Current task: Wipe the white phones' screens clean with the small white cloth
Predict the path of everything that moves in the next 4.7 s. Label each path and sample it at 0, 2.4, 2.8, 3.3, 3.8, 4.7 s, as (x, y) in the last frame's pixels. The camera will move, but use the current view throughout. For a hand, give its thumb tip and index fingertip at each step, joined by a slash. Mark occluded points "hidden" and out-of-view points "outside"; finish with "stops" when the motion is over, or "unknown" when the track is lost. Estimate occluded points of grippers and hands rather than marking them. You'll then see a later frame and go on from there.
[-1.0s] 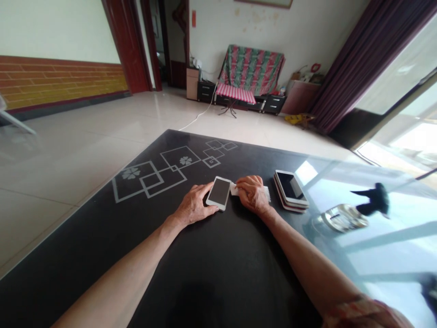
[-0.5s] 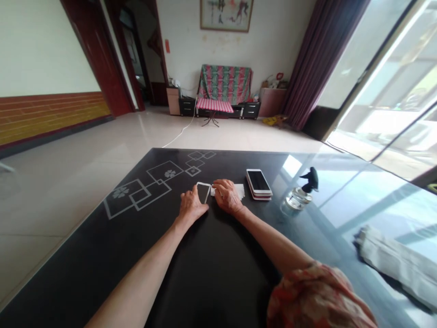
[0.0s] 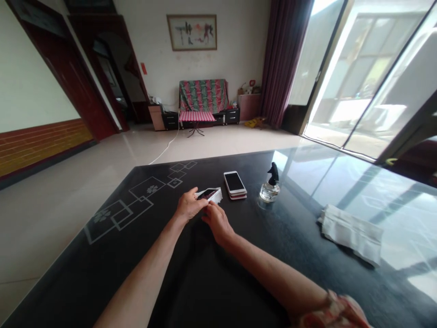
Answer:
small white phone: (207, 194) (234, 183) (237, 195) (219, 229) (141, 250) (106, 233)
stack of larger white phones: (235, 185) (236, 192) (239, 204) (223, 237) (148, 257) (115, 231)
left hand: (206, 201)/(198, 188) (230, 188)/(232, 191) (232, 200)/(236, 205) (214, 228)/(218, 237) (136, 250)/(144, 242) (101, 241)/(111, 236)

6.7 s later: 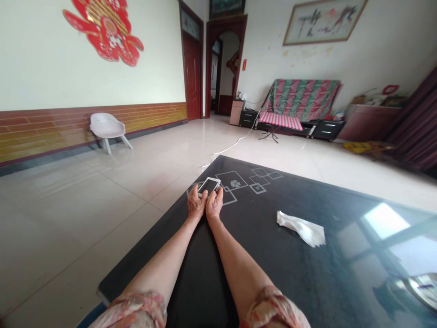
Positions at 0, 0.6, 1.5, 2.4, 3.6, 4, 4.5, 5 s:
small white cloth: (301, 229) (301, 229) (296, 216) (308, 247) (300, 244) (279, 219) (286, 221) (289, 226)
clear spray bottle with black trigger: (420, 292) (420, 292) (420, 292) (420, 292) outside (349, 271) (319, 291) (324, 291)
left hand: (205, 191)/(199, 185) (209, 198)/(197, 187) (258, 219)/(256, 207) (309, 239)/(304, 238) (300, 234)/(295, 233) (279, 213)/(276, 210) (285, 215)/(283, 213) (292, 219)/(289, 218)

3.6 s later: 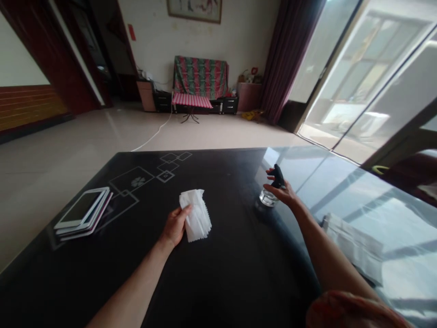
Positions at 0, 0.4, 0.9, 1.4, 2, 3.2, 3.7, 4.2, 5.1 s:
small white cloth: (195, 215) (174, 202) (180, 201) (183, 204) (180, 203) (190, 215) (189, 216) (188, 213) (188, 225)
clear spray bottle with black trigger: (270, 191) (227, 215) (209, 246) (211, 244) (216, 239) (223, 226) (265, 187) stops
left hand: (191, 207)/(193, 206) (169, 198)/(172, 194) (174, 197)/(178, 194) (179, 198)/(183, 197) (172, 197)/(176, 194) (188, 204)/(190, 206) (186, 207)/(186, 206) (185, 207)/(184, 206) (179, 227)/(175, 208)
right hand: (265, 185)/(268, 170) (219, 203)/(215, 189) (192, 236)/(186, 221) (193, 235)/(189, 221) (197, 229)/(194, 218) (207, 214)/(205, 204) (262, 176)/(268, 169) (262, 195)/(273, 184) (192, 222)/(192, 215)

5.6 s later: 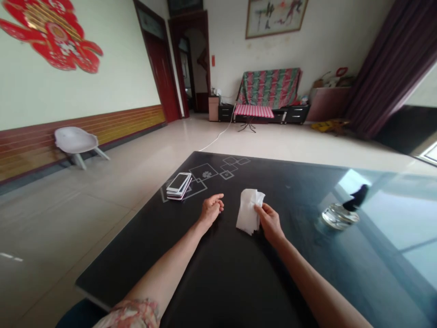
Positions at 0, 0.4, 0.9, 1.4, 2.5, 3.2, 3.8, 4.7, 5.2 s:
small white phone: (178, 182) (182, 180) (181, 182) (181, 182) (229, 202) (236, 203) (242, 199) stops
small white cloth: (249, 210) (257, 208) (265, 206) (265, 206) (252, 204) (256, 199) (248, 196) (248, 193) (245, 202)
left hand: (220, 203)/(223, 196) (185, 185)/(182, 177) (185, 187)/(177, 182) (183, 187)/(175, 180) (230, 211)/(226, 199) (239, 214)/(233, 197) (246, 211)/(237, 186) stops

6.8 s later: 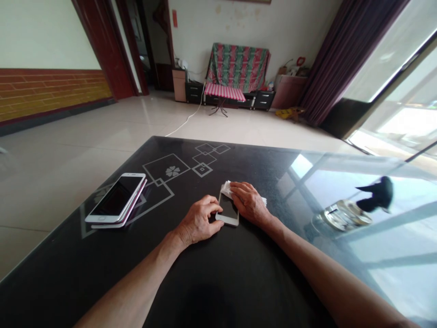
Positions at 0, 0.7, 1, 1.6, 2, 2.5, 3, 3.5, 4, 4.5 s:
small white cloth: (234, 191) (235, 194) (235, 193) (236, 199) (235, 192) (234, 212) (236, 199) (239, 195) (238, 215) (238, 198)
left hand: (221, 221)/(225, 213) (218, 196)/(226, 179) (215, 197)/(226, 179) (218, 198)/(226, 179) stops
right hand: (233, 194)/(227, 192) (237, 196)/(230, 195) (235, 196)/(227, 194) (240, 203)/(231, 201) (238, 196)/(230, 194) (234, 216)/(225, 214) (238, 203)/(230, 202) (242, 198)/(233, 197) (237, 219)/(234, 221) (241, 199)/(233, 198)

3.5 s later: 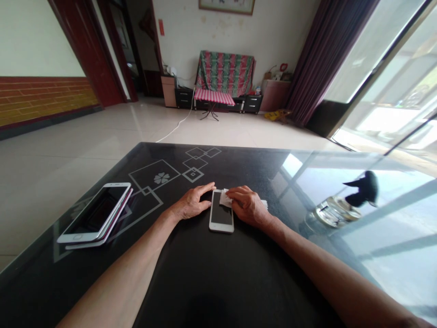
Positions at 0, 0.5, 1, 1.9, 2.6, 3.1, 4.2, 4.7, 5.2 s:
small white cloth: (231, 199) (230, 220) (230, 202) (231, 209) (227, 216) (228, 201) (229, 196) (227, 219) (223, 201)
right hand: (235, 202)/(225, 201) (230, 224)/(227, 227) (233, 202)/(225, 202) (234, 209)/(230, 211) (230, 218)/(228, 221) (231, 201)/(224, 202) (230, 197)/(222, 197) (225, 222)/(217, 224) (223, 202)/(212, 201)

